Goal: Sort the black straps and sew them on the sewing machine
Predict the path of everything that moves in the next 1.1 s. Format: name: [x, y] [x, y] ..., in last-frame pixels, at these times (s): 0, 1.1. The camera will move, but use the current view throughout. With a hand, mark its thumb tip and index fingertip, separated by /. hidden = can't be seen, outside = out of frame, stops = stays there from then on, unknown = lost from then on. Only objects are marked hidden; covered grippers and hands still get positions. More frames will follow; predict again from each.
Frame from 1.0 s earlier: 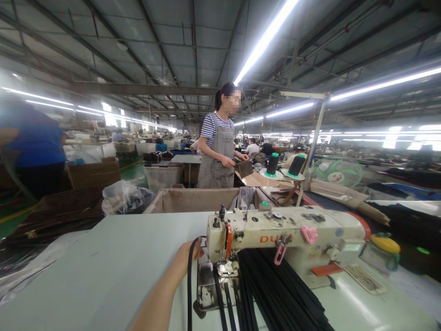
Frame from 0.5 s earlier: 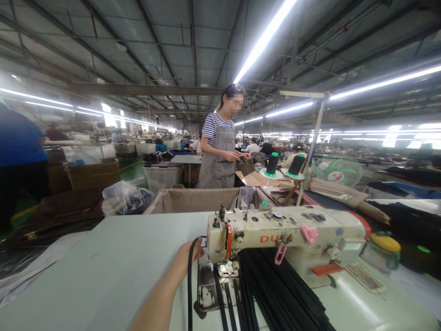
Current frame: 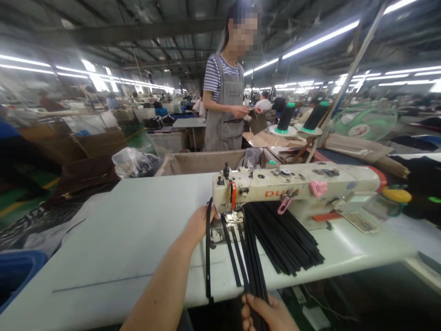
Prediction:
bundle of black straps: [256, 271] [257, 284]
black strap: [230, 248] [227, 239]
left hand: [215, 206]/[216, 219] [225, 241]/[225, 228]
right hand: [243, 290]/[244, 301] [244, 301]/[241, 302]

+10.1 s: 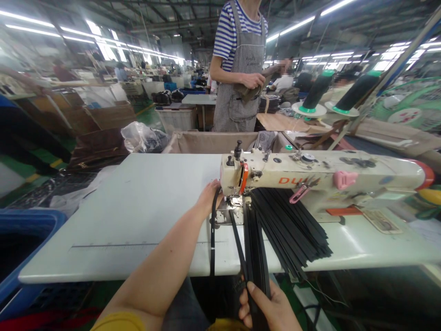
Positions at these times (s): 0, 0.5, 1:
bundle of black straps: [256, 262] [252, 255] [251, 250]
black strap: [238, 245] [236, 239] [235, 235]
right hand: [246, 277]/[244, 281] [238, 263]/[246, 266] [235, 259]/[245, 263]

